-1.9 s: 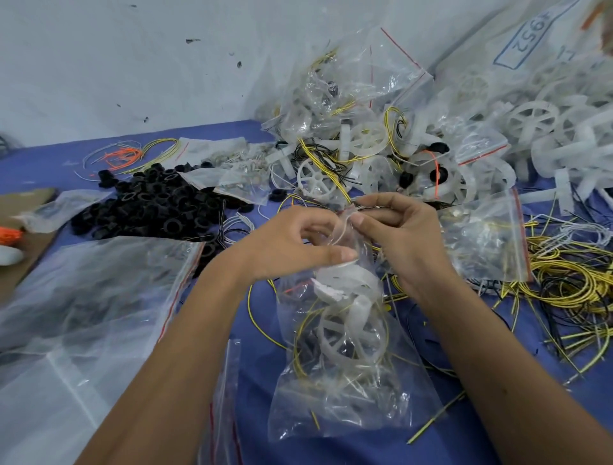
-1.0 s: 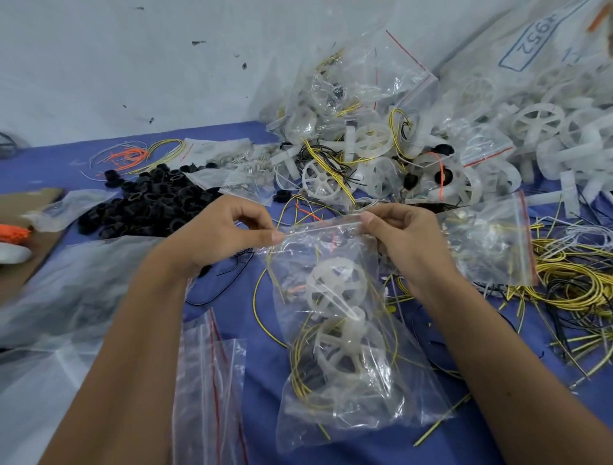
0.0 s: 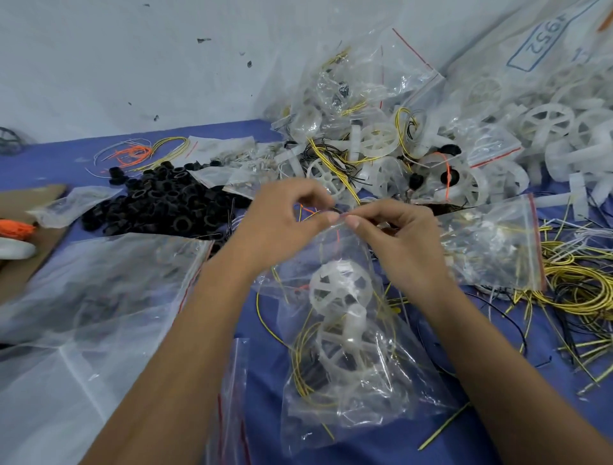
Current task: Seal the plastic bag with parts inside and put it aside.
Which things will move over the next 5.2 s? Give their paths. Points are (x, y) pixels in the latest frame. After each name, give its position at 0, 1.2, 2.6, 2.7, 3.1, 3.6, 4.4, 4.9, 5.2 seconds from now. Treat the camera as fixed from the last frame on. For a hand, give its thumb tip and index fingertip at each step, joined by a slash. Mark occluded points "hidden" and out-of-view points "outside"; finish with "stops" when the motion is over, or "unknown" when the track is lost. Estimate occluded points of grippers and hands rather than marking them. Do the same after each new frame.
left hand: (334, 215)/(330, 212) (342, 221)/(338, 227) (337, 229)/(336, 232) (334, 229)/(334, 232) (333, 235)/(329, 236) (330, 234)/(327, 236) (326, 234)/(324, 237) (336, 239)/(331, 242) (324, 235)/(319, 238)
right hand: (351, 218)/(348, 219) (360, 210)/(358, 218) (348, 223)/(342, 225) (346, 222)/(341, 224) (343, 227)/(339, 228) (349, 221)/(345, 225) (346, 231)/(345, 233) (344, 237)/(341, 236) (349, 235)/(346, 236)

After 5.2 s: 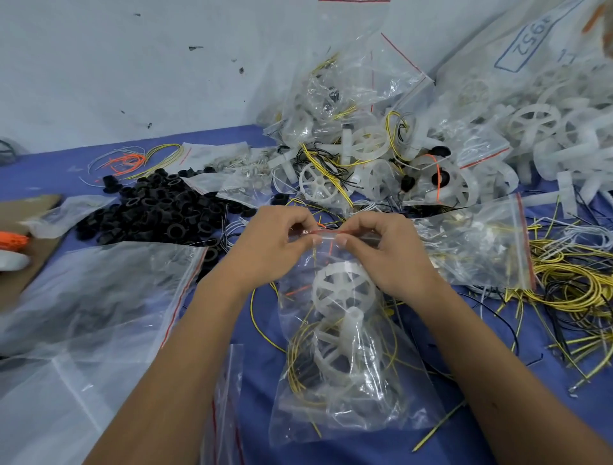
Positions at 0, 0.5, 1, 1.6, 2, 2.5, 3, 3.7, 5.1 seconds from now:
clear zip bag of white wheels and yellow wire: (348, 340) (348, 340) (346, 340) (344, 339) (343, 340) (343, 339) (343, 338) (342, 336) (332, 135)
left hand: (317, 239)/(311, 242) (324, 242)/(321, 244) (326, 243)/(327, 243) (328, 244)/(329, 241) (326, 241)/(323, 237) (321, 240)/(319, 236) (318, 237)/(314, 233) (315, 225)/(305, 226) (271, 123)/(289, 150)
right hand: (341, 238)/(338, 239) (339, 244)/(337, 242) (336, 247)/(336, 242) (336, 245)/(339, 242) (333, 246)/(335, 240) (337, 248)/(339, 245) (336, 248)/(339, 245) (335, 241)/(340, 244) (324, 142)/(325, 153)

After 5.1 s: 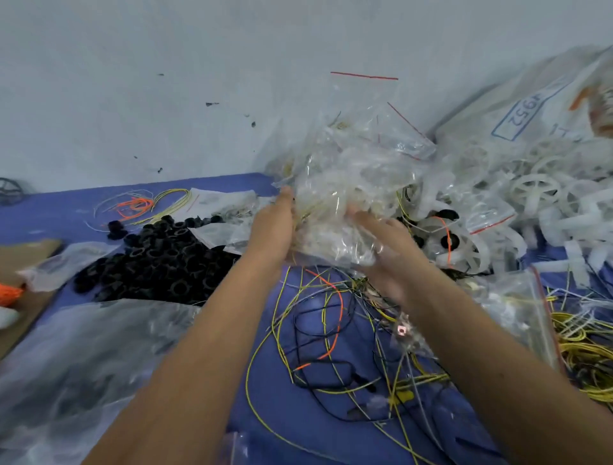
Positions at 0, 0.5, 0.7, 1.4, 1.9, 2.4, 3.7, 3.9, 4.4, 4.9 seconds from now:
clear zip bag of white wheels and yellow wire: (345, 199) (337, 144) stops
clear zip bag with red seal: (91, 360) (91, 360) (91, 360) (73, 364) (211, 336) (249, 332) (241, 309) (239, 317) (235, 326) (236, 318)
small zip bag of shiny parts: (503, 312) (503, 312) (503, 312) (503, 312) (503, 312) (503, 312) (503, 312) (503, 312) (503, 312) (480, 306)
left hand: (286, 186)/(303, 213) (280, 184)/(291, 197) (248, 211)/(265, 225) (156, 261)/(184, 273) (289, 273)/(290, 301) (310, 308)/(318, 323) (319, 297)/(303, 314) (316, 294)/(304, 311) (331, 273)/(294, 305) (315, 301)/(308, 315)
right hand: (339, 210)/(338, 217) (312, 154)/(311, 155) (295, 241)/(290, 241) (183, 342)/(203, 327) (301, 299)/(302, 313) (336, 306)/(354, 326) (294, 383)/(313, 327) (288, 391)/(298, 343) (374, 302)/(421, 286) (435, 278)/(440, 279)

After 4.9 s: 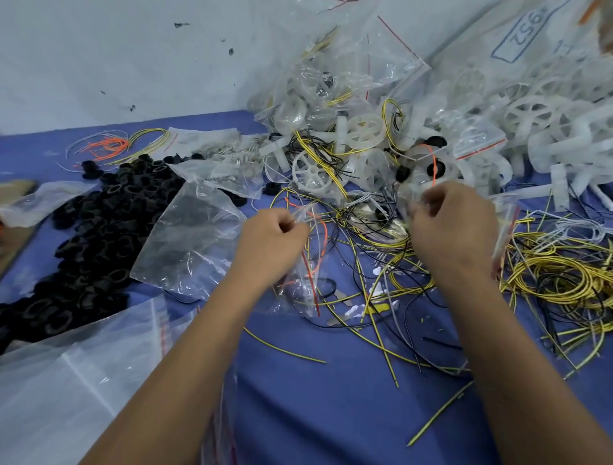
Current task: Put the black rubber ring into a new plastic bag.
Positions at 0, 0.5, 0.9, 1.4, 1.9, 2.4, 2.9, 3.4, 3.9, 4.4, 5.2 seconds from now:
clear zip bag with red seal: (220, 249) (231, 252) (219, 253) (239, 238) (245, 237) (255, 252) (240, 251) (239, 249) (238, 248) (242, 248) (247, 249)
small zip bag of shiny parts: (460, 225) (350, 213) (319, 258) (292, 268) (265, 253) (251, 252) (239, 252) (235, 252) (234, 253) (238, 256) (242, 253)
black rubber ring: hidden hidden hidden hidden hidden hidden (389, 222) (407, 203) hidden hidden hidden
left hand: (297, 227)/(290, 241) (302, 225)/(305, 241) (294, 197)/(287, 227) (315, 181)/(296, 219) (339, 185)/(324, 221) (307, 178)/(322, 227) (342, 228)/(305, 247) (309, 213)/(300, 239) (310, 190)/(306, 219) (315, 184)/(306, 215) (307, 213)/(305, 240)
right hand: (417, 200)/(422, 202) (372, 192)/(373, 190) (320, 237)/(310, 234) (309, 262)/(287, 239) (295, 272)/(296, 283) (402, 221)/(383, 193) (380, 223)/(388, 208) (399, 200)/(408, 187) (323, 238)/(322, 232) (323, 245)/(310, 236) (377, 233)/(357, 190)

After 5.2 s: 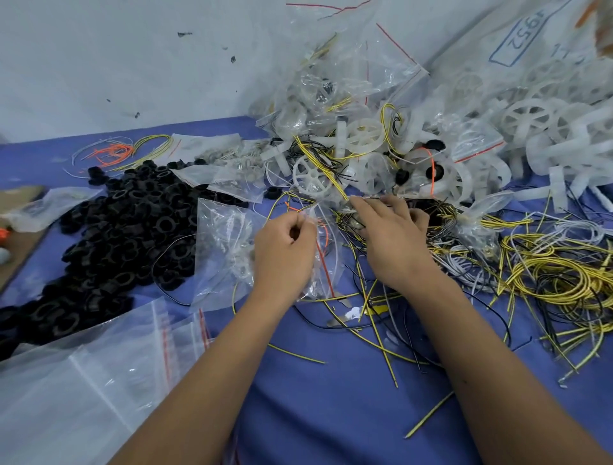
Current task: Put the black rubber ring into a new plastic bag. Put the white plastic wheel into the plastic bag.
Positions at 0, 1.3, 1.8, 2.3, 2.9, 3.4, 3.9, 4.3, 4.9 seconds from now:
coil of white wire: hidden (420, 159) (347, 233) hidden hidden hidden hidden hidden hidden
coil of black wire: hidden hidden hidden hidden hidden hidden hidden (341, 160) (376, 211)
coil of yellow wire: (321, 168) (321, 168) (321, 168) (321, 168) (321, 168) (321, 168) (321, 168) (317, 152) (365, 231)
left hand: (308, 216)/(305, 242) (307, 216)/(300, 244) (298, 208)/(298, 235) (345, 211)/(337, 234) (297, 218)/(298, 240) (294, 220)/(295, 241) (292, 220)/(293, 242) (354, 240)/(340, 248) (351, 236)/(338, 254)
right hand: (376, 235)/(356, 193) (435, 165)/(437, 167) (357, 221)/(359, 229) (341, 242)/(335, 256) (383, 198)/(382, 211) (376, 205)/(381, 204) (317, 168)/(329, 150) (343, 161)/(344, 165) (383, 227)/(387, 221)

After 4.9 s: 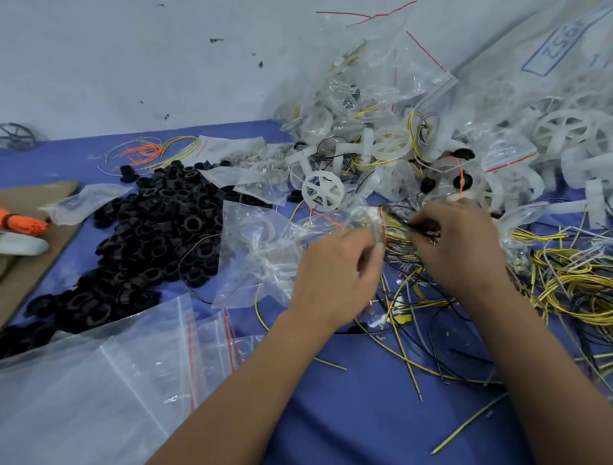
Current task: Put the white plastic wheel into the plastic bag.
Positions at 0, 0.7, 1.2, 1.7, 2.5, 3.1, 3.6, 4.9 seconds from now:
clear zip bag with red seal: (283, 256) (263, 255) (265, 255) (267, 256) (299, 264) (289, 266) (266, 262) (296, 263)
small zip bag of shiny parts: (275, 264) (254, 262) (256, 262) (259, 263) (289, 271) (279, 272) (259, 266) (287, 270)
coil of black wire: (402, 219) (395, 229) (398, 205) (374, 256) (304, 255) (289, 254) (262, 253) (287, 253)
coil of yellow wire: (397, 240) (386, 243) (386, 243) (386, 243) (386, 243) (386, 243) (386, 243) (329, 245)
left hand: (378, 244)/(364, 261) (329, 241)/(324, 252) (347, 242)/(330, 256) (337, 210)/(336, 231) (397, 229)/(393, 242) (367, 238)/(364, 250) (326, 231)/(325, 247) (402, 236)/(393, 242)
right hand: (409, 235)/(414, 230) (388, 247)/(400, 244) (409, 207)/(412, 201) (385, 244)/(380, 249) (355, 260)/(357, 261) (396, 228)/(376, 224) (392, 228)/(410, 221) (380, 252)/(372, 256)

